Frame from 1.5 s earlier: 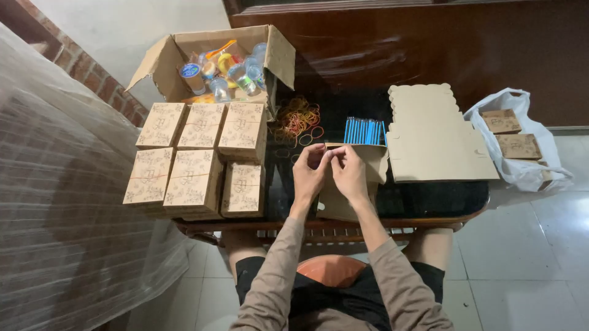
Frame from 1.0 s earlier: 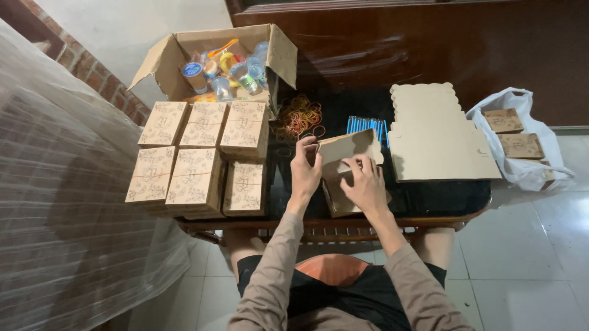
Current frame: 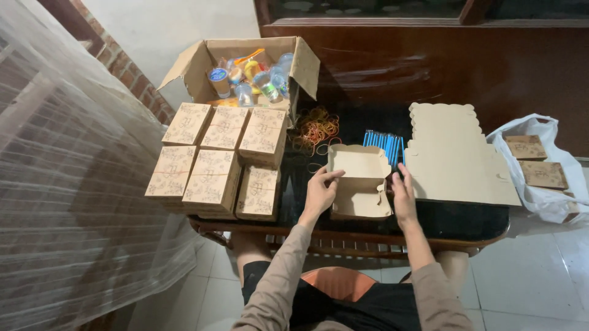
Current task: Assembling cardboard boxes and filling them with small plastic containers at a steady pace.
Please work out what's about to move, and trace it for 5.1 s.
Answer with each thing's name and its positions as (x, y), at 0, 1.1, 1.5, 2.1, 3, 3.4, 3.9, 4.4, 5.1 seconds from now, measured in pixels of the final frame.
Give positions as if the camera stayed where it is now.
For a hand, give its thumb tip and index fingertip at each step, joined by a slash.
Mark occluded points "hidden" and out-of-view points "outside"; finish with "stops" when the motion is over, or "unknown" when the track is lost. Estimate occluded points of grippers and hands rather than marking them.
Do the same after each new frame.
folding kraft snack box with printed lid: (360, 182) (361, 170) (360, 173) (359, 173) (357, 175) (358, 174) (358, 173) (362, 172) (357, 174)
clear sealed plastic water cup: (244, 95) (244, 95) (245, 88) (245, 79) (355, 177) (363, 183) (369, 189) (373, 190) (367, 193)
left hand: (337, 181)/(345, 171) (257, 94)/(255, 93) (262, 91)/(230, 84) (249, 74)/(237, 85) (373, 184)/(349, 173) (381, 188)/(360, 184) (375, 188)/(363, 188) (373, 187)/(357, 181) (245, 88)/(248, 99)
right hand: (395, 173)/(399, 163) (386, 170)/(388, 166) (384, 174)/(387, 169) (383, 174)/(383, 172) (384, 171)/(376, 178) (383, 171)/(377, 178) (385, 175)/(374, 181) (385, 173)/(384, 171) (380, 178)/(382, 175)

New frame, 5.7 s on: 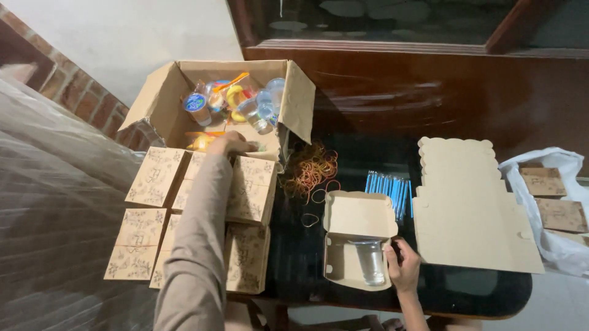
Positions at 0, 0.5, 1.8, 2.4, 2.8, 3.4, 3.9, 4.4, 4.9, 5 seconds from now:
small green wrapped snack: (254, 146) (242, 125) (356, 270) (353, 269) (348, 265) stops
blue wrapped straw: (410, 199) (410, 199) (410, 199) (410, 199) (410, 199) (413, 193) (412, 187) (391, 243) (358, 275) hidden
left hand: (257, 149)/(244, 142) (250, 137)/(244, 128) (360, 285)/(352, 265) (356, 282)/(351, 271) (316, 235)/(314, 241) (321, 239)/(317, 245) (320, 239)/(315, 245) (322, 240)/(317, 245) (319, 240)/(318, 244) (316, 239)/(319, 243)
right hand: (388, 248)/(384, 247) (390, 251)/(386, 250) (388, 249)/(386, 251) (392, 248)/(389, 249) (401, 242)/(398, 234) (414, 198)/(417, 197) (414, 195)/(417, 197) (391, 235)/(388, 231) (385, 251)/(378, 251) (407, 240)/(404, 231)

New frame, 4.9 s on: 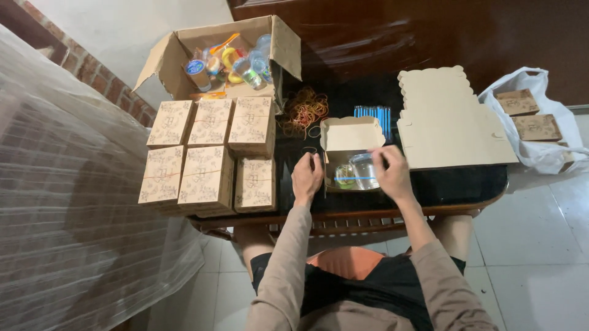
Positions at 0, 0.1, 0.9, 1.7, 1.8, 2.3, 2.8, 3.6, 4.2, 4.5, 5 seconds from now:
folding kraft snack box with printed lid: (352, 154) (352, 154) (352, 155) (356, 152) (356, 152) (352, 154) (352, 168) (353, 172) stops
left hand: (317, 157)/(317, 164) (314, 154)/(317, 162) (326, 149)/(322, 147) (322, 154)/(322, 143) (325, 154)/(324, 143) (329, 156)/(326, 148) (322, 161)/(326, 150) (334, 199)/(330, 160) (336, 198)/(334, 171) (343, 197)/(331, 169) (340, 193)/(328, 174)
right hand: (373, 152)/(368, 155) (390, 140)/(388, 137) (375, 141)/(370, 146) (378, 147)/(377, 141) (379, 146)/(380, 139) (378, 145)/(374, 149) (382, 151)/(373, 151) (380, 189)/(377, 165) (380, 198)/(379, 170) (377, 195)/(380, 173) (377, 196)/(380, 177)

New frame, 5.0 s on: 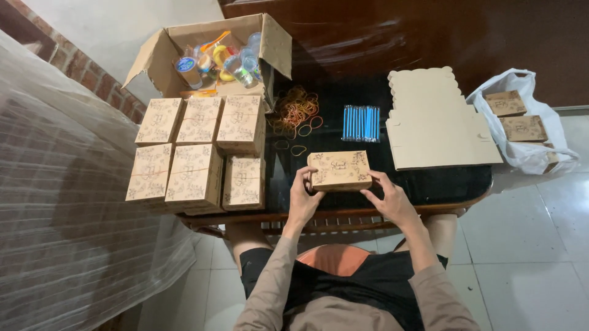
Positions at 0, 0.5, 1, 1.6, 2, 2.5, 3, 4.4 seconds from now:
thin rubber band: (298, 150) (298, 150) (298, 150) (298, 150) (298, 150) (295, 149) (300, 129) hidden
left hand: (326, 190)/(315, 171) (335, 187)/(343, 161) (330, 181)/(333, 158) (327, 179)/(311, 152) (329, 181)/(313, 149) (328, 182)/(314, 156) (331, 181)/(315, 152) (331, 183)/(326, 155)
right hand: (362, 193)/(366, 174) (346, 177)/(345, 160) (341, 179)/(350, 149) (362, 170)/(363, 154) (350, 150)/(355, 130) (299, 146)/(299, 145) (306, 124)/(303, 120) (371, 133)/(373, 128)

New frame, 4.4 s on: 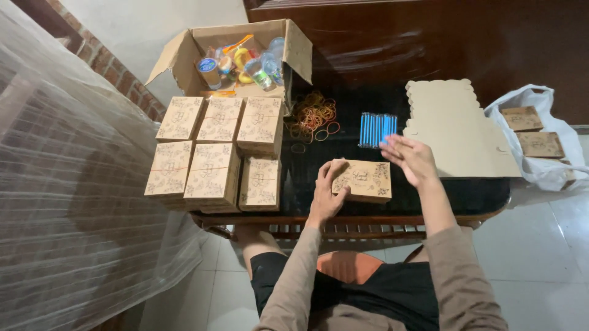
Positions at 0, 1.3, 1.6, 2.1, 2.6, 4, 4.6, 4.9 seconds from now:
folding kraft snack box with printed lid: (362, 179) (348, 178) (350, 179) (353, 178) (352, 177) (358, 171) stops
left hand: (349, 190)/(345, 162) (353, 196)/(328, 169) (343, 189)/(332, 169) (358, 200)/(336, 169) (355, 195)/(334, 171) (344, 167)/(326, 152) (344, 179)/(330, 162) (351, 179)/(330, 162)
right hand: (391, 141)/(392, 137) (369, 178)/(381, 174) (369, 178)/(371, 182) (377, 177)/(387, 173) (376, 177)/(383, 176) (378, 182)/(381, 178) (375, 173)/(379, 172) (370, 171)/(387, 167)

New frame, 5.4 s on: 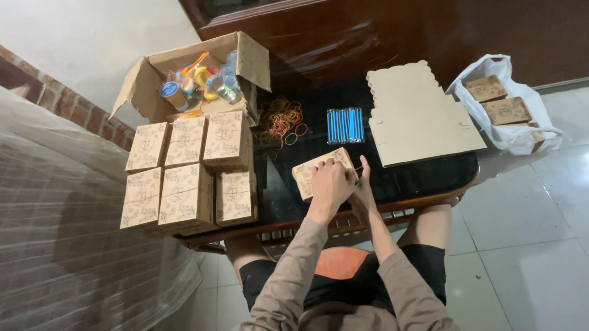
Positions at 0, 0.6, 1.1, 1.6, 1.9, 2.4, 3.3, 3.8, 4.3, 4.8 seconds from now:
folding kraft snack box with printed lid: (324, 174) (320, 179) (322, 180) (323, 182) (320, 189) (322, 183) (326, 169) (325, 171) (322, 171) (322, 167)
left hand: (349, 176)/(340, 175) (343, 155)/(339, 156) (324, 147)/(320, 146) (325, 149)/(320, 154) (314, 156)/(309, 163) (309, 166)/(307, 171) (337, 183)/(337, 193) (331, 197)/(334, 191) (328, 193)/(324, 194) (325, 191)/(323, 189)
right hand: (329, 187)/(360, 156) (327, 182)/(354, 159) (325, 187)/(343, 167) (319, 192)/(336, 169) (324, 197)/(330, 173) (325, 190)/(338, 174) (321, 170)/(344, 161) (321, 178)/(343, 166) stops

